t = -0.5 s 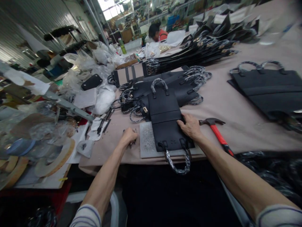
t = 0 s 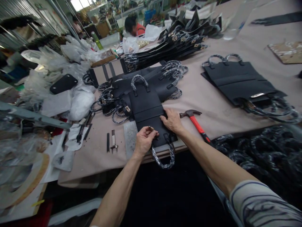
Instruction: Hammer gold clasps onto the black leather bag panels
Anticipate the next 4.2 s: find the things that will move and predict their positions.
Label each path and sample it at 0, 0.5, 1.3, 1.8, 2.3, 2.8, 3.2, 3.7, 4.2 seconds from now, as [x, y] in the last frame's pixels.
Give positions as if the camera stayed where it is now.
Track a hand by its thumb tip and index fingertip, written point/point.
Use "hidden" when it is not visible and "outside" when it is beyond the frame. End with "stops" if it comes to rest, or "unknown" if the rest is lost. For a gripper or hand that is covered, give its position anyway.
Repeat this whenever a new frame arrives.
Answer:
red-handled claw hammer: [197, 125] [197, 125] [197, 125] [197, 125] [198, 133] [179, 140] [180, 138] [189, 122] [196, 127]
thin metal punch: [151, 130] [152, 131] [154, 133] [154, 133] [158, 137] stops
left hand: [157, 131]/[153, 129] [155, 130]/[152, 131] [155, 134]/[157, 133] [155, 132]/[154, 133] [157, 138]/[161, 136] stops
right hand: [161, 116]/[163, 110] [162, 116]/[164, 110] [167, 115]/[167, 109] [196, 130]/[199, 125] [194, 132]/[195, 135] [188, 145]/[196, 151] [187, 144]/[195, 149] [191, 131]/[196, 138] [169, 132]/[168, 123]

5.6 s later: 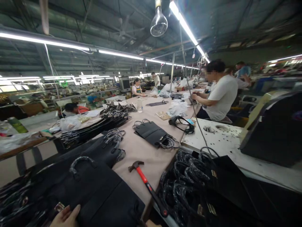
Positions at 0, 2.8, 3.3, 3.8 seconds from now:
black leather bag panel: [97, 156] [97, 156] [74, 182] [79, 180]

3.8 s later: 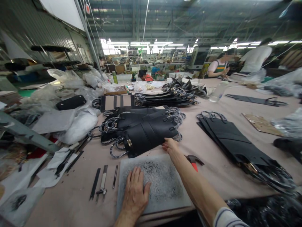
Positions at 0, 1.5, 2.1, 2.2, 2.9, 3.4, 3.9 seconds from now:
black leather bag panel: [149, 136] [148, 135] [147, 158] stops
flat silver punch with crosspiece: [103, 182] [103, 182] [103, 182] [103, 182] [103, 182] [104, 179] [125, 180]
left hand: [147, 184]/[146, 172] [155, 218]/[156, 210] outside/[173, 218] outside/[173, 218] [108, 186]/[101, 188] [110, 182]/[105, 186] [132, 183]/[131, 180]
right hand: [164, 134]/[164, 136] [167, 123]/[167, 121] [163, 184]/[161, 170] stops

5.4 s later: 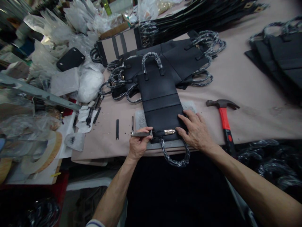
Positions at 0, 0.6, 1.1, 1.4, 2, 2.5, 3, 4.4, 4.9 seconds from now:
red-handled claw hammer: [226, 122] [226, 122] [226, 122] [226, 122] [224, 121] [224, 125] [191, 127] [219, 116] [222, 122]
flat silver punch with crosspiece: [141, 134] [143, 139] [145, 136] [148, 134] [151, 135] [152, 135] [150, 135] [152, 135] [150, 137]
left hand: [151, 136]/[149, 133] [152, 138]/[150, 136] [153, 136]/[151, 134] [155, 136]/[155, 134] [155, 136]/[156, 134] [156, 136]/[157, 134] [155, 136]/[156, 135] [155, 136]/[157, 132] [155, 137]/[156, 135]
right hand: [177, 127]/[178, 116] [177, 127]/[178, 116] [177, 127]/[178, 116] [177, 127]/[178, 116] [214, 129]/[218, 119] [220, 126]/[220, 127] [205, 155]/[217, 159] [213, 125]/[213, 120] [177, 140]/[175, 124]

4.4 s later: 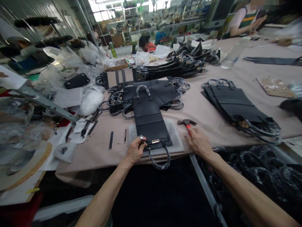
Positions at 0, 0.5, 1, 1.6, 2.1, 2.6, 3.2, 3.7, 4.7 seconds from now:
black leather bag panel: [149, 121] [151, 120] [152, 119] [154, 119] [155, 118] [155, 118] [153, 118] stops
flat silver punch with crosspiece: [143, 139] [140, 142] [144, 146] [150, 135] [158, 138] [156, 137] stops
left hand: [145, 144]/[146, 140] [144, 144]/[145, 142] [145, 143]/[145, 141] [159, 138]/[158, 135] [165, 139]/[165, 136] [164, 138]/[164, 135] stops
right hand: [185, 136]/[185, 132] [161, 148]/[160, 135] [160, 147]/[159, 135] [171, 141]/[170, 134] [171, 142]/[170, 135] [172, 144]/[168, 142] stops

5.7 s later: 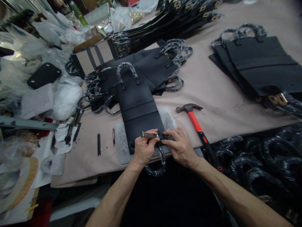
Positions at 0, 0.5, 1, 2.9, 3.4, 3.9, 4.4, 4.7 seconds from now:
flat silver punch with crosspiece: [150, 135] [153, 136] [153, 137] [159, 132] [159, 133] [158, 135] [96, 128] [101, 135]
left hand: [157, 137]/[158, 134] [159, 138]/[160, 135] [159, 139]/[160, 136] [160, 139]/[162, 139] [160, 139]/[162, 139] [160, 139]/[163, 138] [106, 131]/[107, 136] [103, 141]/[102, 144]
right hand: [169, 144]/[161, 143] [168, 144]/[161, 142] [179, 146]/[171, 143] [261, 182]/[259, 184] [201, 132]/[207, 140] [162, 143]/[157, 132] stops

